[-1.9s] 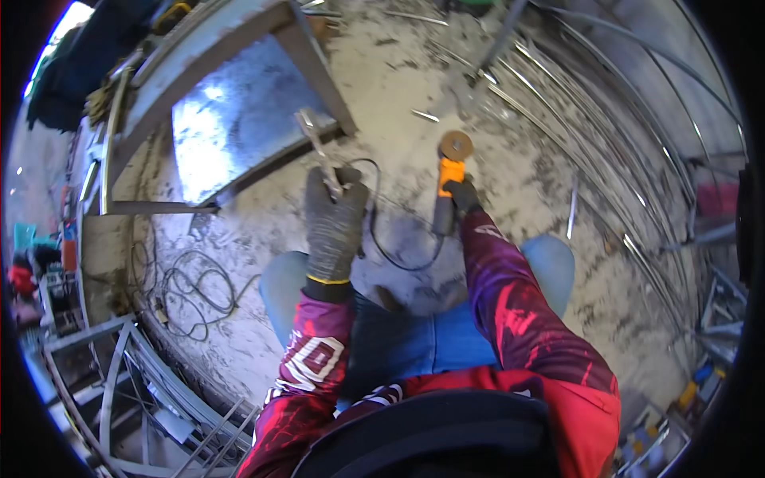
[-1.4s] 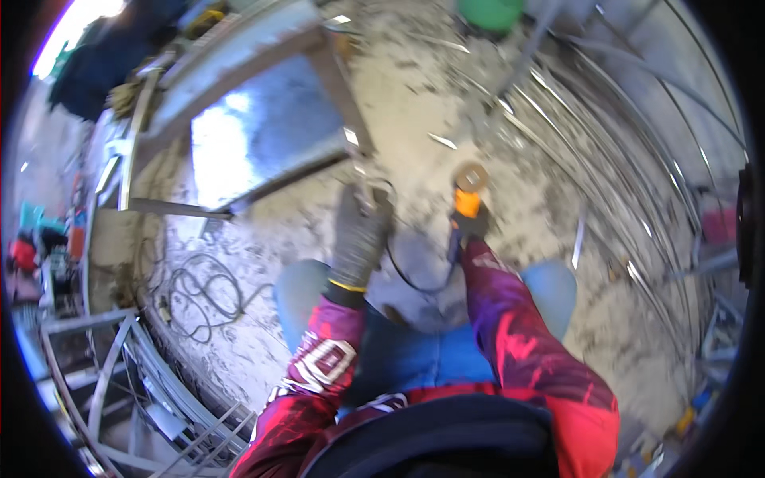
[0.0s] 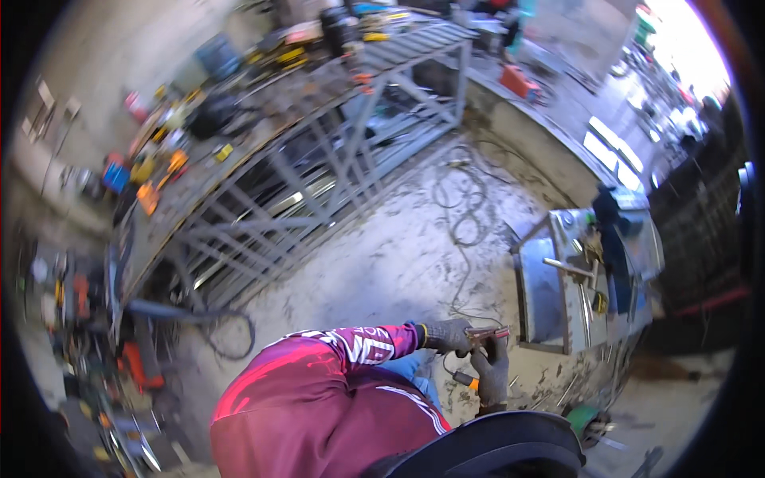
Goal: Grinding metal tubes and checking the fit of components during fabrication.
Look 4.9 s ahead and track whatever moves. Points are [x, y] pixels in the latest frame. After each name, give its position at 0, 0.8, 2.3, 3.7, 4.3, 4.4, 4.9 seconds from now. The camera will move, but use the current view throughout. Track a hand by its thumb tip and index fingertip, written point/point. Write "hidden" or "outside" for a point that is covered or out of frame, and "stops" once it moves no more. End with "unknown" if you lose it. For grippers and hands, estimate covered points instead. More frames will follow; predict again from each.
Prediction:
metal locking pliers: [480, 335] [251, 329] [176, 285] stops
short metal tube piece: [503, 332] [244, 311] [175, 270] stops
round file with red handle: hidden hidden [196, 159] [115, 214] [124, 231] [122, 225] [128, 230]
left hand: [464, 355]/[465, 351] [244, 318]/[251, 315] [176, 285]/[178, 287] stops
right hand: [476, 354]/[482, 330] [231, 335]/[229, 317] [196, 165]/[199, 156] [105, 193]/[109, 200] [119, 222]/[122, 223] [117, 215]/[120, 215] [124, 224]/[127, 224]

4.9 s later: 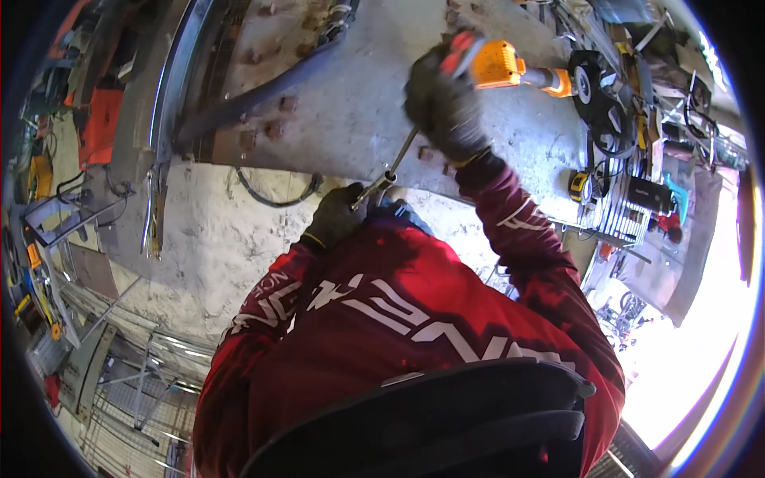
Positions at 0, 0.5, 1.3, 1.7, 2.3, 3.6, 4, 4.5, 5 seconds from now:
metal locking pliers: [366, 195] [369, 196] [373, 199] [375, 197] [372, 199] [368, 200] [362, 188] [344, 188] [353, 190]
short metal tube piece: [387, 179] [390, 180] [397, 186] [397, 183] [392, 183] [391, 184] [395, 173] [360, 169] [374, 170]
round file with red handle: [432, 104] [409, 110] [439, 121] [450, 114] [491, 93] [607, 144] [578, 145] [485, 106] [435, 99]
left hand: [365, 196]/[365, 197] [368, 197]/[367, 196] [371, 202]/[369, 201] [372, 201]/[373, 200] [373, 202]/[376, 200] [381, 202]/[374, 194] [382, 204]/[353, 186] [367, 201]/[357, 193] [372, 203]/[365, 197]
right hand: [426, 63]/[428, 70] [399, 77]/[391, 68] [415, 100]/[424, 105] [449, 74]/[449, 88] [509, 39]/[504, 63] [722, 179]/[694, 169] [684, 154]/[650, 157] [541, 49]/[527, 79] [444, 45]/[448, 72]

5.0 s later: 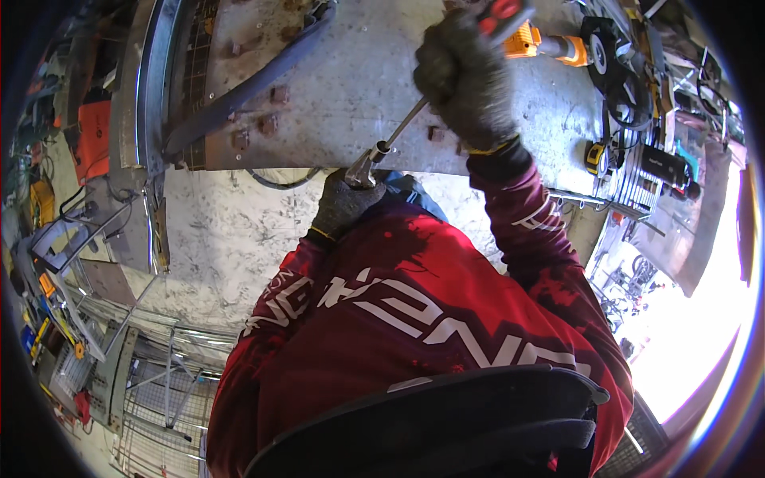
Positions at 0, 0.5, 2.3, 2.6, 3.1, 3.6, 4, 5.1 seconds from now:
metal locking pliers: [360, 173] [364, 170] [367, 167] [363, 166] [364, 173] [368, 172] [375, 181] [368, 197]
short metal tube piece: [380, 151] [381, 151] [388, 145] [384, 143] [390, 151] [394, 152] [402, 165] [394, 180]
round file with red handle: [445, 81] [407, 62] [419, 87] [458, 71] [404, 56] [487, 130] [525, 167] [609, 204]
left hand: [381, 186]/[373, 179] [378, 178]/[375, 157] [380, 177]/[371, 175] [377, 182]/[367, 181] [375, 179]/[370, 145] [383, 188]/[385, 160] [389, 194]/[393, 171] [398, 210]/[385, 194]
right hand: [451, 18]/[458, 48] [413, 11]/[411, 31] [408, 42]/[431, 68] [480, 8]/[493, 35] outside [491, 24]/[489, 53] [518, 37]/[501, 68] unknown

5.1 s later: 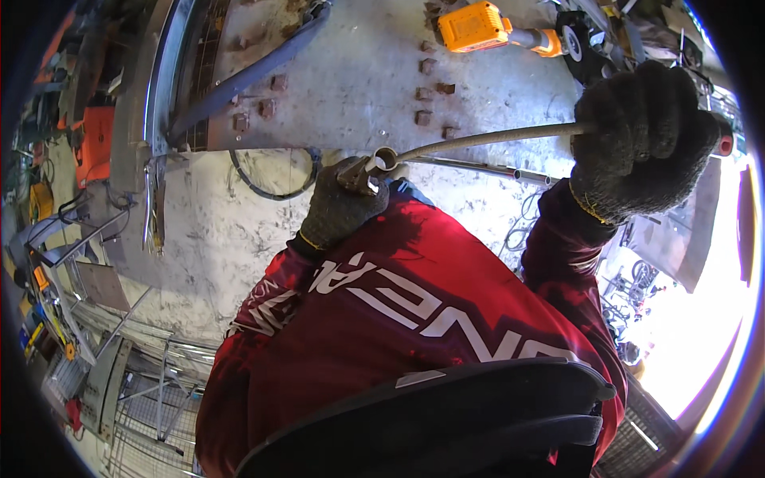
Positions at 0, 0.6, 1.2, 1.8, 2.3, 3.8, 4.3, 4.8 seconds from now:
metal locking pliers: [359, 177] [338, 167] [341, 149] [395, 105] [385, 125] [376, 135] [392, 151] [434, 168]
short metal tube piece: [384, 160] [326, 126] [329, 101] [406, 54] [399, 74] [384, 77] [416, 85] [412, 87]
round file with red handle: [580, 128] [610, 116] [516, 95] [521, 79] stops
left hand: [388, 190]/[375, 174] [371, 185]/[353, 173] [372, 172]/[353, 157] [386, 118]/[393, 112] [387, 182]/[373, 142] [370, 188]/[367, 164] [348, 160]/[351, 144] [395, 87]/[412, 82]
right hand: [720, 128]/[674, 148] [710, 125]/[693, 144] [507, 96]/[497, 77] [391, 126]/[385, 108] [376, 160]/[366, 140] [390, 177]/[387, 174] [393, 196]/[390, 198] [425, 210]/[415, 204]

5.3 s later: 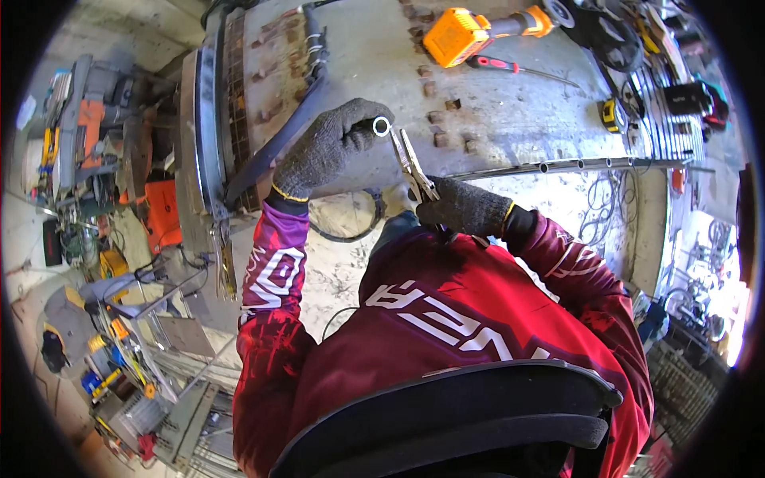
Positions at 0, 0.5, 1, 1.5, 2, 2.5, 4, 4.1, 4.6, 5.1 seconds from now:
metal locking pliers: [418, 178] [409, 185] [410, 182] [413, 174] [422, 163] [425, 162] [425, 146] [415, 140] [396, 179] [385, 175]
short metal tube piece: [381, 125] [355, 133] [365, 135] [362, 124] [363, 102] [381, 104] [409, 91] [395, 83] [364, 166] [385, 141]
left hand: [370, 130]/[383, 119] [347, 134]/[365, 130] [354, 134]/[370, 133] [357, 127]/[368, 121] [348, 118]/[379, 85] [367, 118]/[392, 91] [432, 216]/[437, 201] [447, 229]/[461, 211] [430, 204]/[436, 198] [405, 196]/[402, 204]
right hand: [416, 216]/[418, 212] [413, 218]/[416, 213] [414, 212]/[423, 211] [418, 204]/[428, 204] [420, 200]/[408, 175] [426, 197]/[418, 173] [408, 178]/[407, 163] [397, 180]/[397, 165] [390, 195]/[378, 178] [512, 70]/[502, 47]

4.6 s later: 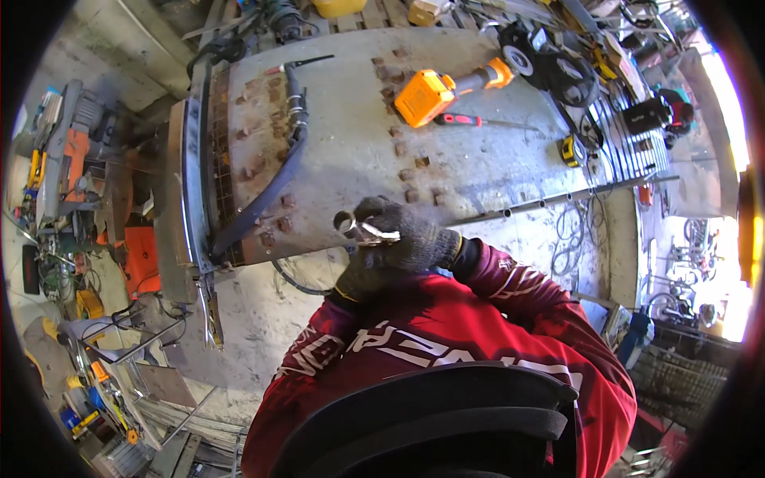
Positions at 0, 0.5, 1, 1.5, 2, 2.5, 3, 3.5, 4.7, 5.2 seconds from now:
metal locking pliers: [374, 234] [362, 230] [365, 246] [367, 249] [372, 245] [374, 241] [373, 240] [381, 242] [383, 240] [373, 241]
short metal tube piece: [345, 223] [362, 198] [373, 219] [376, 224] [381, 221] [382, 219] [378, 217] [394, 219] [393, 219] [376, 217]
round file with red handle: [488, 122] [489, 121] [555, 100] [448, 157] [402, 173] [414, 175] [449, 146] [507, 60] [428, 144] [500, 112]
left hand: [406, 256]/[411, 249] [381, 250]/[379, 256] [380, 251]/[375, 257] [378, 248]/[377, 257] [384, 249]/[380, 255] [386, 243]/[383, 254] [391, 248]/[386, 258] [390, 251]/[379, 254] [396, 250]/[385, 250] [392, 252]/[385, 253]
right hand: [370, 250]/[359, 234] [477, 123]/[468, 102] [597, 83]/[581, 75] [497, 97]/[491, 123] [415, 132]/[426, 145] [423, 153]/[438, 156] [482, 105]/[489, 118] [566, 15]/[558, 35] [438, 98]/[450, 115] [527, 80]/[527, 104]

